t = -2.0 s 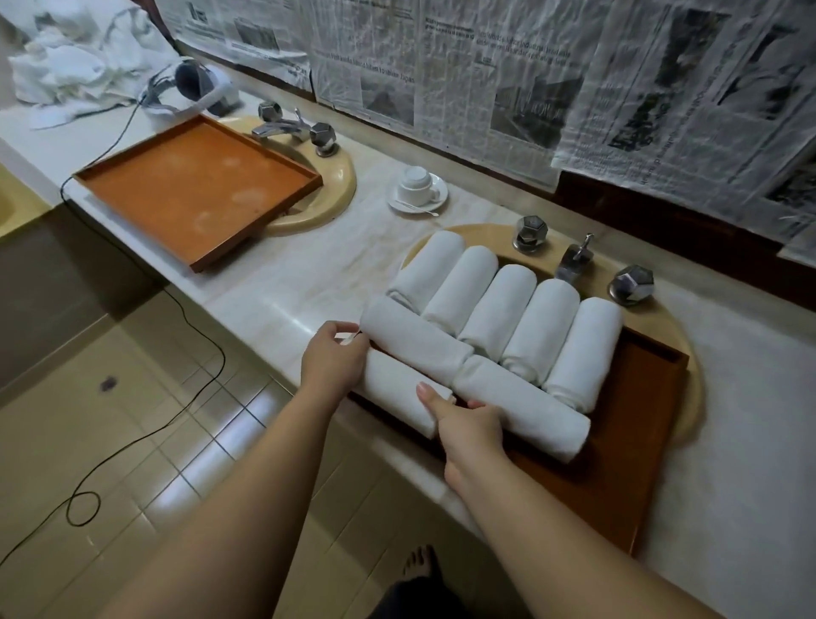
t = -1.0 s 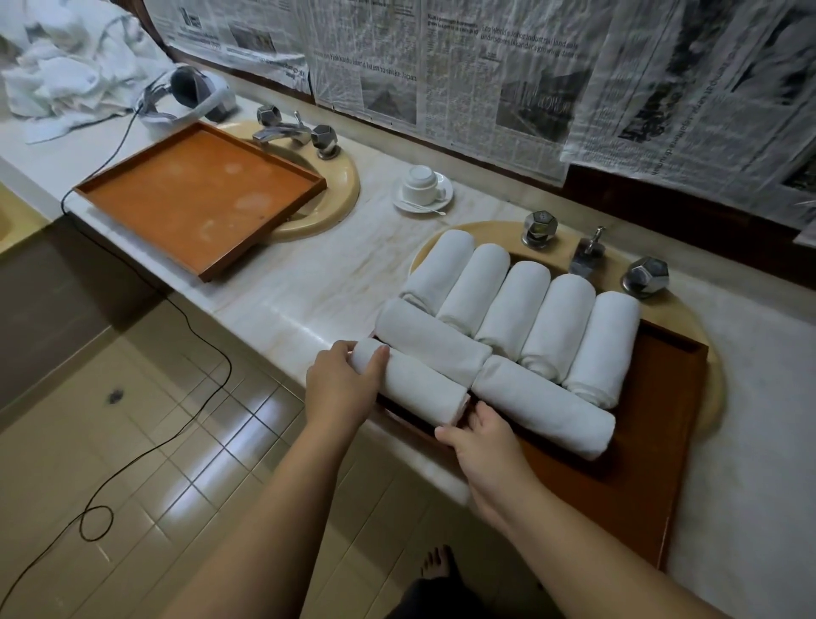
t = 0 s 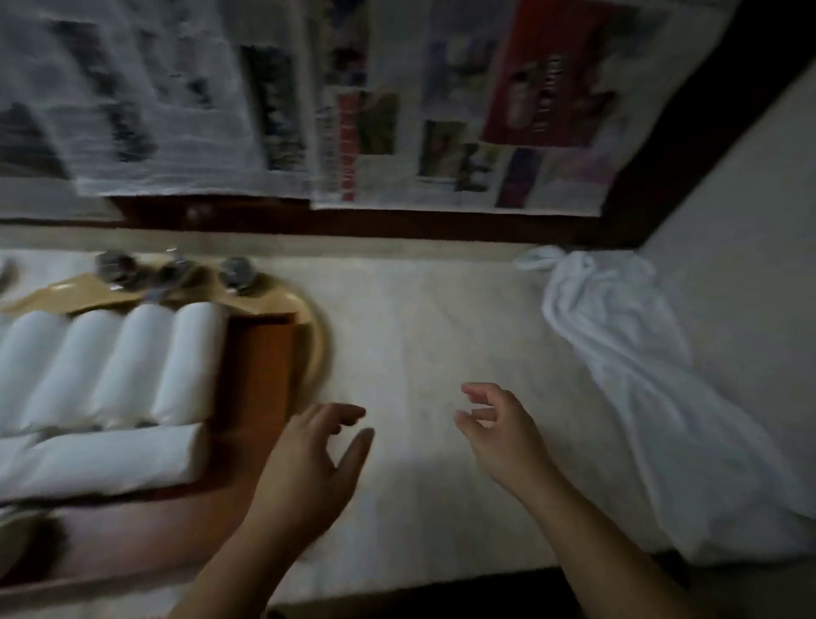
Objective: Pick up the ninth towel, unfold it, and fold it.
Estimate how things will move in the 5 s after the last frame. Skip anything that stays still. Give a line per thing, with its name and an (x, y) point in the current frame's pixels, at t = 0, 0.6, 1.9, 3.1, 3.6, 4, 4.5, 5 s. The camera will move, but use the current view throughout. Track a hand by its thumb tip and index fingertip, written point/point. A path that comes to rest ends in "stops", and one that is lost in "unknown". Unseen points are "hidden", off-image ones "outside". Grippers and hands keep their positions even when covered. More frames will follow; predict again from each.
white hand towel: (682, 421) (682, 421) (717, 427) hidden outside outside (497, 468) (464, 448)
left hand: (371, 429)/(364, 418) (676, 428)/(665, 417) (715, 371)/(718, 372) unknown
right hand: (455, 413)/(459, 391) (723, 464)/(725, 428) (733, 416)/(738, 399) unknown

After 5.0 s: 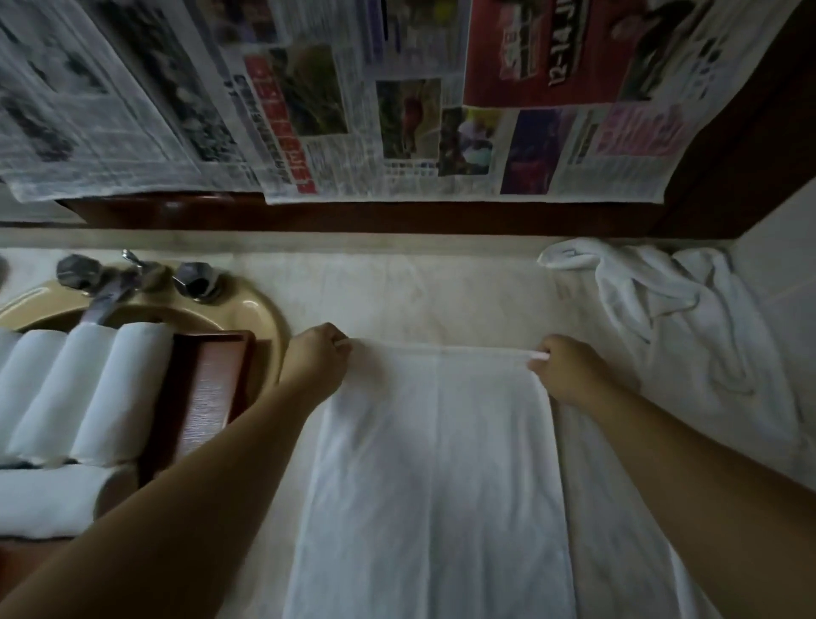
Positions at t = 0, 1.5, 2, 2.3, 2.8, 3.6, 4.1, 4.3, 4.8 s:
white hand towel: (436, 510) (406, 466) (386, 462) (384, 484) (357, 493) (365, 468) (366, 461) (360, 467) (377, 476)
left hand: (343, 340)/(344, 347) (491, 432)/(487, 443) (357, 493)/(359, 497) (355, 572)/(351, 576) outside (275, 603)/outside (272, 593)/outside outside outside
right hand: (526, 361)/(536, 364) (491, 270)/(494, 270) (364, 351)/(370, 320) (367, 362)/(373, 318) (365, 360)/(373, 322) (346, 287)/(358, 284) (340, 277)/(351, 278) (336, 281)/(349, 279) (350, 292)/(367, 283)

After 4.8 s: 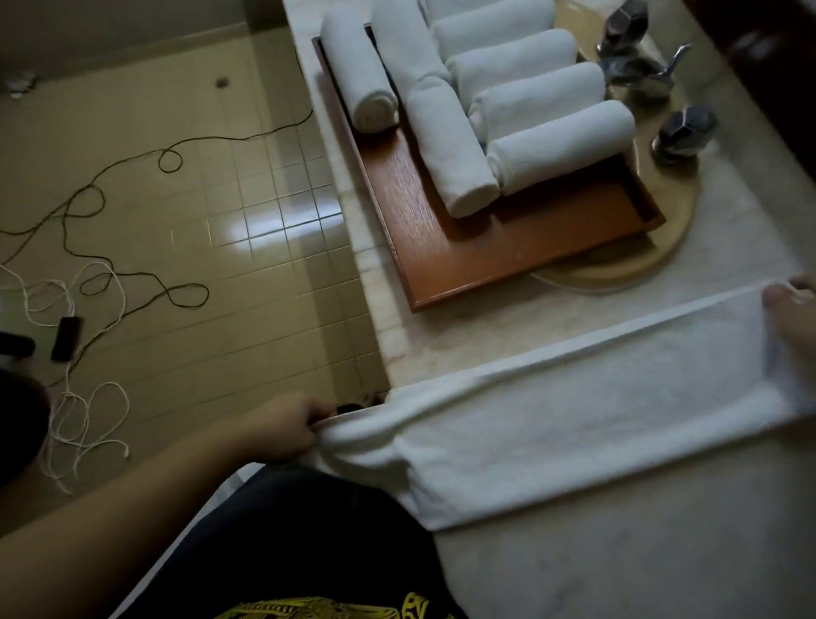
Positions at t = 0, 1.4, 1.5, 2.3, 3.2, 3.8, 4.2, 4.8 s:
white hand towel: (561, 421) (586, 410) (582, 412) (578, 413) (569, 421) (580, 418) (580, 421) (561, 425)
left hand: (307, 438)/(322, 445) (466, 382)/(457, 370) (472, 385)/(457, 371) (433, 393)/(413, 392) (428, 387)/(415, 396) (418, 405)/(396, 408) (413, 411)/(392, 410) (535, 478)/(508, 389)
right hand: (733, 302)/(748, 314) (767, 287)/(770, 301) (768, 286)/(771, 300) (766, 285)/(769, 297) (767, 281)/(771, 296) (765, 284)/(770, 301) (767, 284)/(773, 298) (611, 355)/(676, 347)

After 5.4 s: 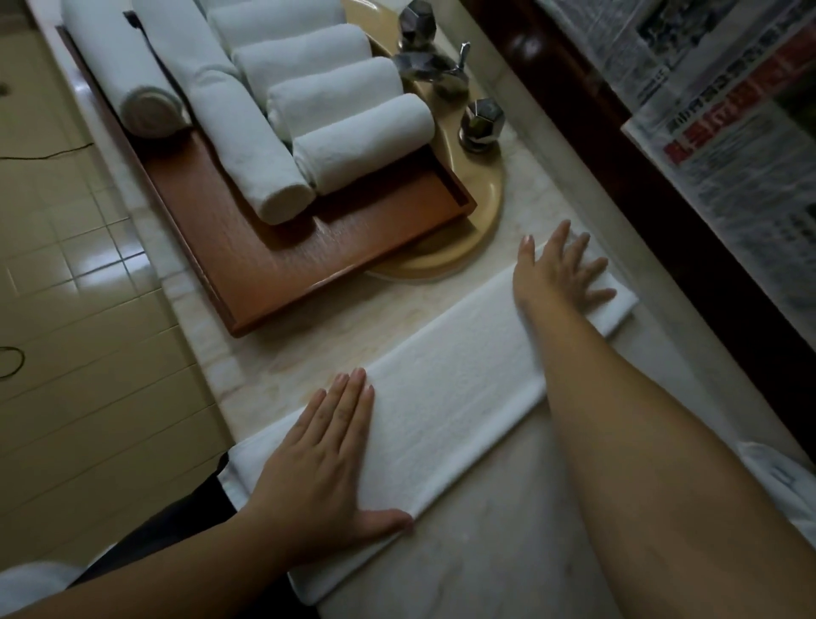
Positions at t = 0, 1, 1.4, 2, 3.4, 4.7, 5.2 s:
white hand towel: (446, 389) (417, 405) (429, 388) (452, 363) (429, 386) (424, 392) (433, 397)
left hand: (411, 517)/(367, 389) (414, 517)/(366, 389) (411, 486)/(379, 371) (406, 473)/(381, 363) (277, 455)/(266, 434) (271, 444)/(291, 412) (266, 448)/(287, 414)
right hand: (528, 238)/(569, 228) (474, 299)/(531, 278) (489, 282)/(540, 271) (529, 250)/(572, 244) (302, 556)/(303, 591) (384, 485)/(429, 449) (460, 393)/(499, 374)

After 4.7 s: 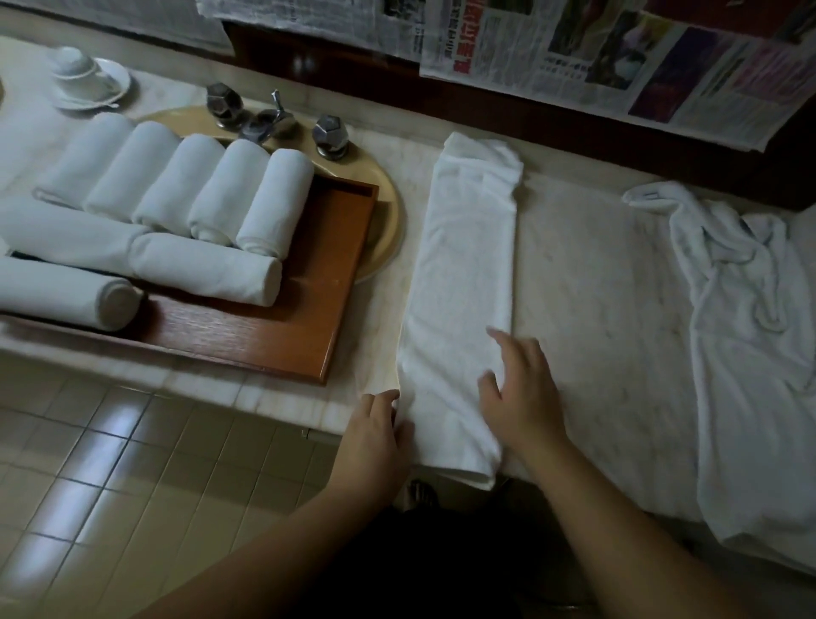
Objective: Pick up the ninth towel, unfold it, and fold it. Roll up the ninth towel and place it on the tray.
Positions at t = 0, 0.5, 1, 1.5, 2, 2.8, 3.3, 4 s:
white hand towel: (462, 306) (464, 311) (466, 311) (465, 313) (467, 320) (467, 314) (462, 300) (481, 309)
left hand: (408, 419)/(398, 395) (406, 425)/(396, 400) (402, 422)/(397, 402) (424, 440)/(390, 408) (507, 424)/(423, 389) (520, 419)/(424, 377) (519, 416)/(425, 375) (414, 459)/(425, 435)
right hand: (490, 371)/(492, 332) (473, 299)/(482, 271) (451, 260)/(453, 234) (460, 252)/(467, 225) (463, 252)/(468, 225) (442, 222)/(457, 196) (444, 190)/(461, 169) (513, 483)/(496, 450)

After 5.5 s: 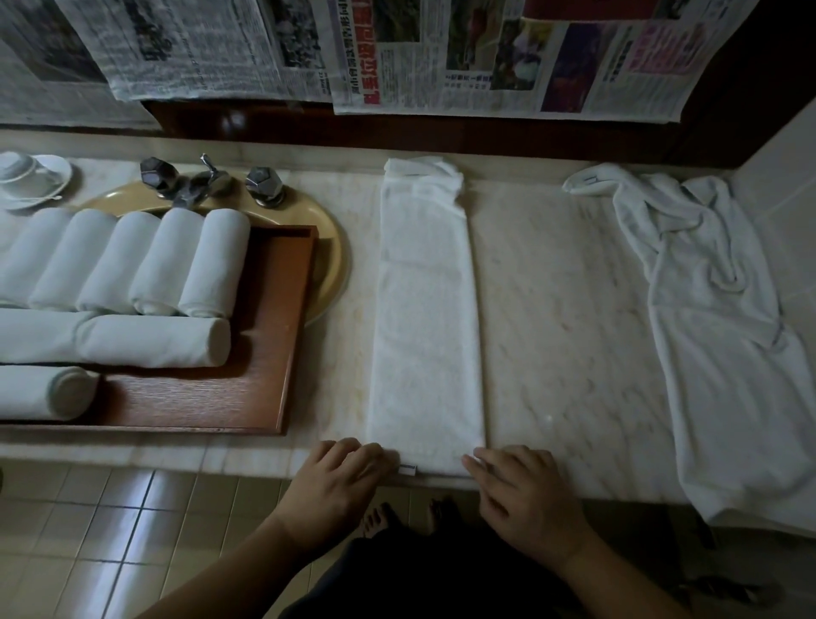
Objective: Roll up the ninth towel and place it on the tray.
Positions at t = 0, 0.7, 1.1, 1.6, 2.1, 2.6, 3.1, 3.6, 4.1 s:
white hand towel: (426, 319) (427, 308) (424, 307) (423, 308) (422, 303) (424, 307) (423, 302) (422, 300) (424, 295)
left hand: (374, 485)/(395, 460) (382, 423)/(384, 409) (398, 457)/(411, 429) (396, 446)/(409, 421) (398, 406)/(399, 400) (384, 429)/(400, 412) (386, 410)/(397, 398) (387, 393)/(388, 387) (378, 404)/(387, 380)
right hand: (485, 491)/(468, 460) (476, 430)/(471, 415) (459, 459)/(442, 426) (463, 446)/(456, 428) (466, 416)/(452, 412) (477, 442)/(444, 419) (469, 411)/(452, 400) (478, 411)/(460, 404) (493, 420)/(467, 394)

